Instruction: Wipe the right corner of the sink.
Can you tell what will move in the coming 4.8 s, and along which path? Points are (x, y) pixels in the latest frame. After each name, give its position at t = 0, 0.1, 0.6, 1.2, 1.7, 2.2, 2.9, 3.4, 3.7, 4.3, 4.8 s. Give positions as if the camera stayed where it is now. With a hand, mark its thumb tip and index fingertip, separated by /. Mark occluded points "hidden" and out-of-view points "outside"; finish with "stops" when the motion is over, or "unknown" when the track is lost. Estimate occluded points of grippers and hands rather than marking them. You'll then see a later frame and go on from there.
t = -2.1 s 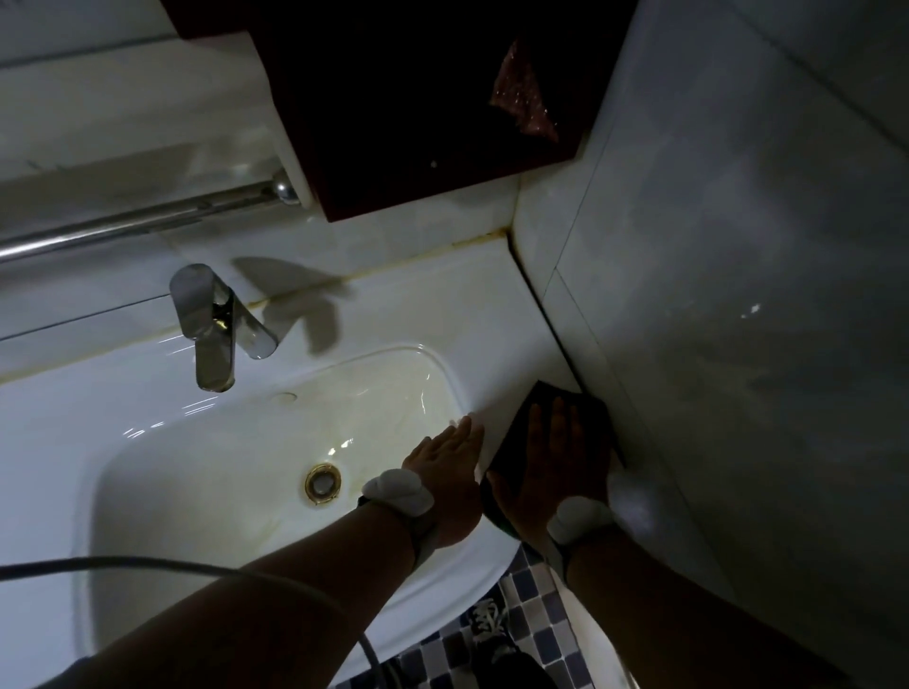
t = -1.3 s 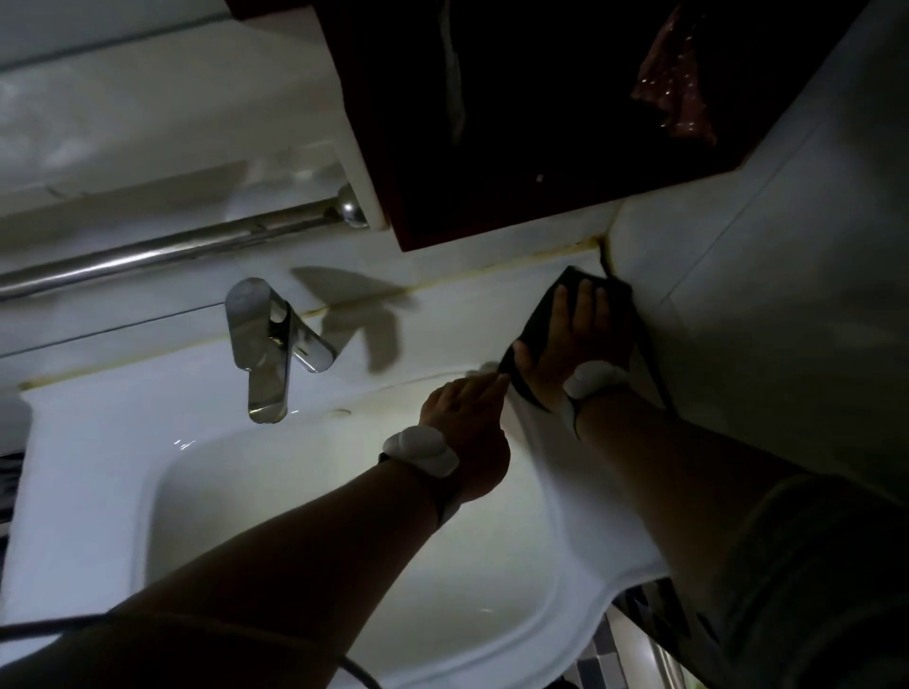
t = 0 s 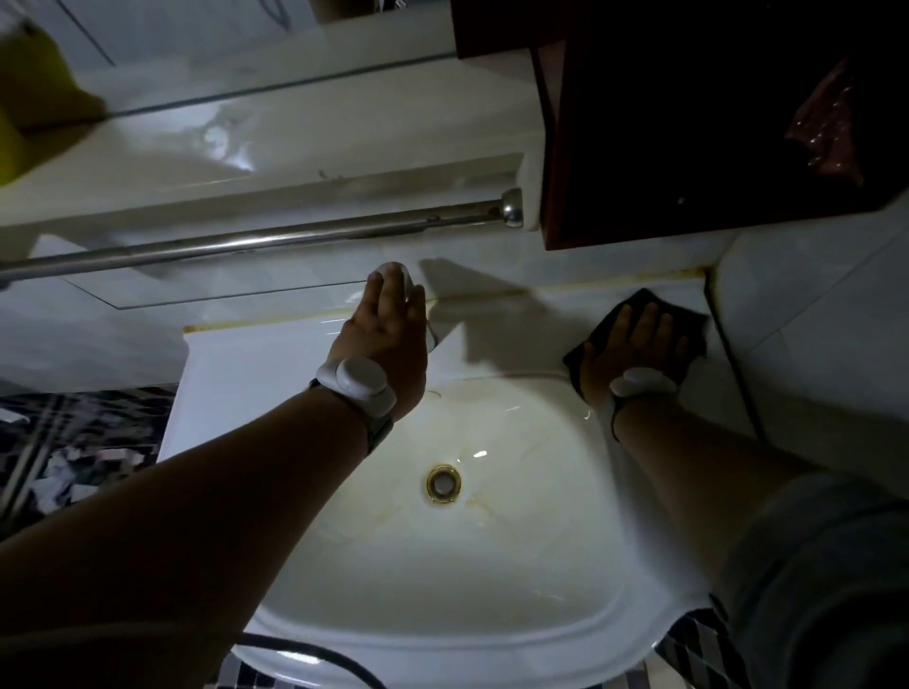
dark green cleaning cloth: (639, 335) (597, 336) (469, 337) (582, 339) (475, 342) (502, 344) (534, 339) (529, 339) (672, 333) (471, 348) (655, 342)
left hand: (410, 338)/(416, 275) (406, 336)/(413, 276) (401, 343)/(428, 290) (409, 349)/(422, 289) (424, 346)/(427, 293) (411, 351)/(429, 295) (417, 358)/(431, 292) (407, 352)/(425, 283) (410, 353)/(424, 288) (406, 356)/(424, 285) (398, 355)/(422, 283)
right hand: (591, 344)/(632, 309) (558, 345)/(584, 310) (438, 373)/(440, 330) (542, 352)/(566, 314) (404, 374)/(435, 321) (466, 370)/(478, 318) (483, 359)/(525, 312) (494, 371)/(507, 320) (651, 332)/(665, 302) (442, 377)/(441, 339) (629, 346)/(635, 313)

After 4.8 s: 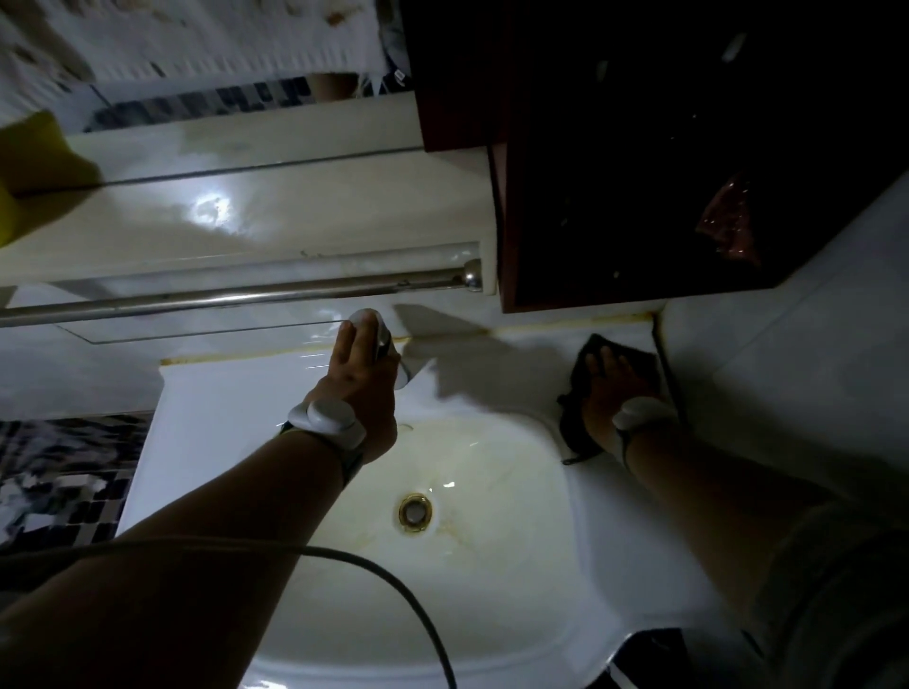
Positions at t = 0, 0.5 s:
right hand: (585, 384)/(591, 353) (586, 385)/(618, 349)

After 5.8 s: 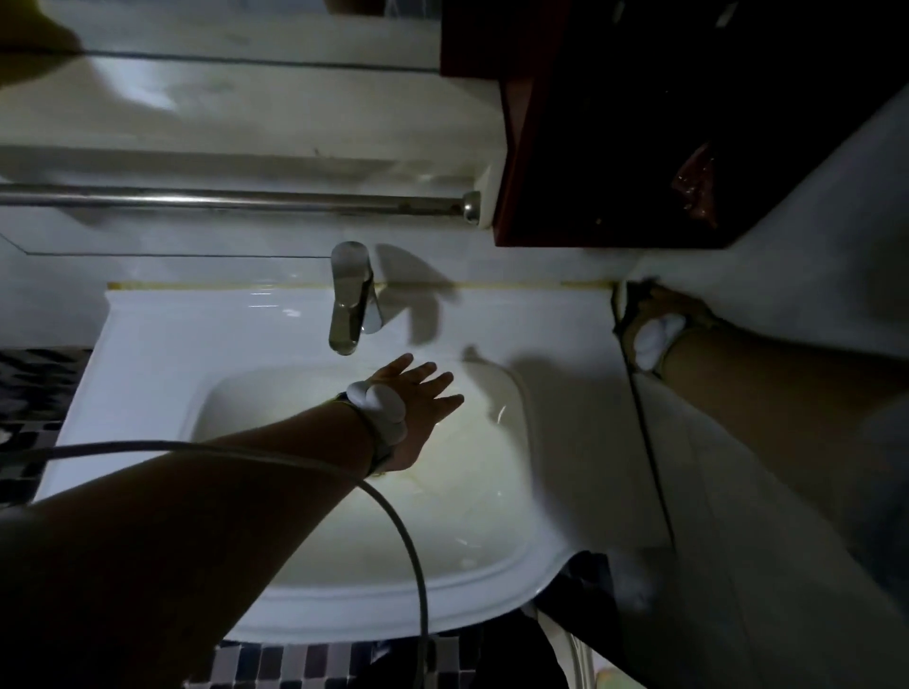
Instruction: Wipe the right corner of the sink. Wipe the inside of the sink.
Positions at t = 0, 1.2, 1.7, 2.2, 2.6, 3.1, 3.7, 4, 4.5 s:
dark green cleaning cloth: hidden hidden (468, 603) (326, 593) (277, 596) (358, 543) (321, 565) (306, 573) (276, 535)

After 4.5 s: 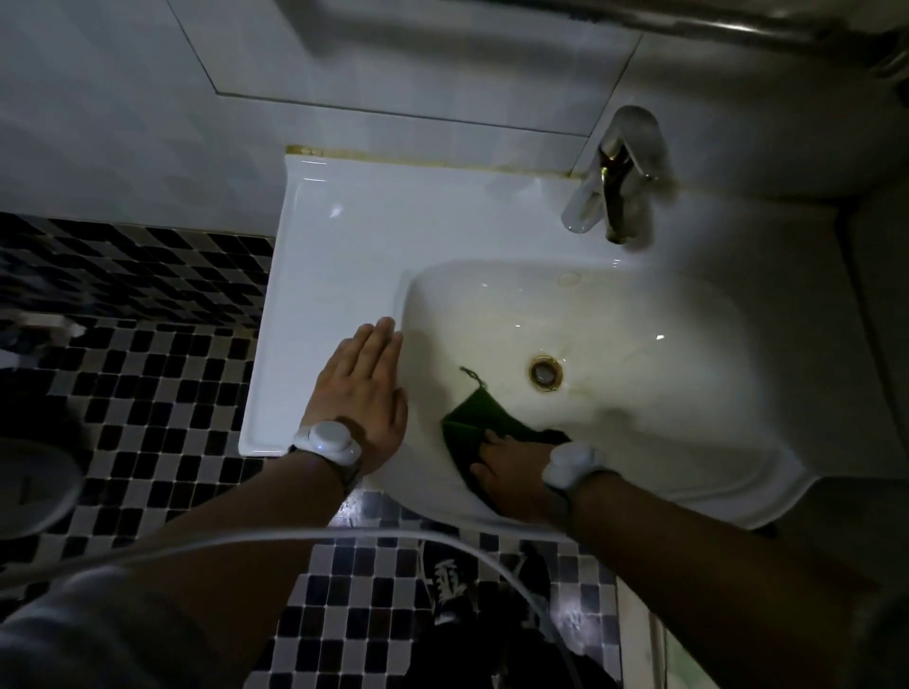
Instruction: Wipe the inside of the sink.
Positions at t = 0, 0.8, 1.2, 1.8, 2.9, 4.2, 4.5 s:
dark green cleaning cloth: (486, 438) (457, 419) (433, 298) (455, 380) (451, 394) (515, 295) (426, 249)
left hand: (400, 387)/(391, 332) (401, 361)/(391, 313) stops
right hand: (480, 462)/(480, 444) (447, 455)/(446, 449) (396, 339)/(401, 306) (428, 429)/(429, 408) (423, 431)/(424, 409) (540, 310)/(529, 305) (447, 292)/(412, 255)

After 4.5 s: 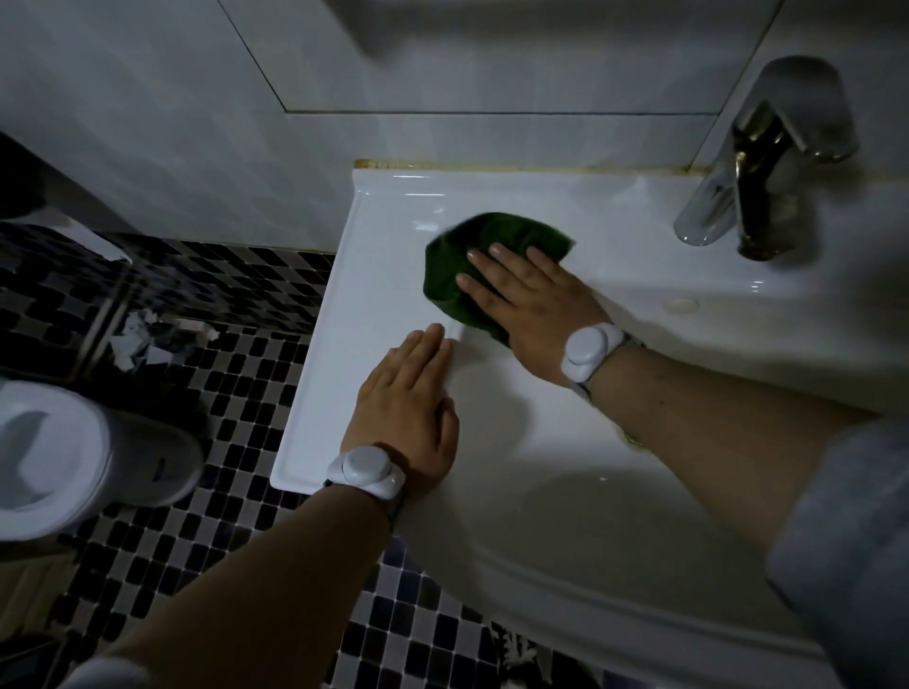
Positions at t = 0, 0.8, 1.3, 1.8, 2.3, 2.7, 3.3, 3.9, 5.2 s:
dark green cleaning cloth: (490, 267) (600, 385) (558, 458) (504, 459) (682, 495) (532, 489) (904, 482) (721, 546) (793, 439)
left hand: (447, 399)/(444, 338) (445, 401)/(443, 338) (444, 403)/(443, 338) (448, 404)/(444, 339) (448, 410)/(443, 341) (460, 417)/(443, 342) (611, 532)/(579, 521) (624, 539)/(614, 483) (617, 529)/(594, 512)
right hand: (513, 318)/(473, 274) (558, 430)/(572, 376) (521, 480)/(539, 425) (467, 490)/(499, 475) (630, 523)/(654, 498) (490, 512)/(506, 474) (858, 541)/(850, 472) (685, 574)/(668, 535) (813, 505)/(766, 455)

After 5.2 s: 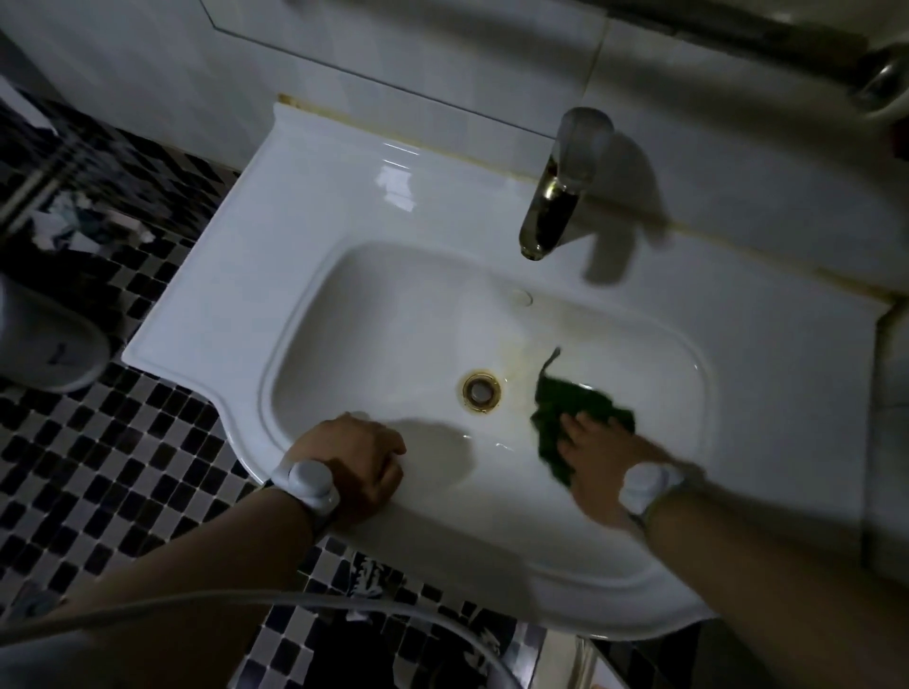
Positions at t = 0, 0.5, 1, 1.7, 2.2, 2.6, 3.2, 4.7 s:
dark green cleaning cloth: (575, 422) (539, 349) (501, 415) (540, 326) (534, 310) (624, 406) (619, 428) (319, 432)
left hand: (403, 453)/(402, 444) (401, 453)/(398, 451) (401, 453)/(400, 445) (400, 454)/(392, 453) (400, 452)/(396, 451) (399, 455)/(396, 450) (401, 457)/(399, 450) (297, 404)/(316, 391)
right hand: (568, 472)/(557, 432) (550, 377)/(525, 347) (490, 454)/(486, 420) (566, 351)/(550, 332) (554, 335)/(525, 309) (631, 461)/(611, 422) (610, 471)/(608, 433) (320, 395)/(332, 410)

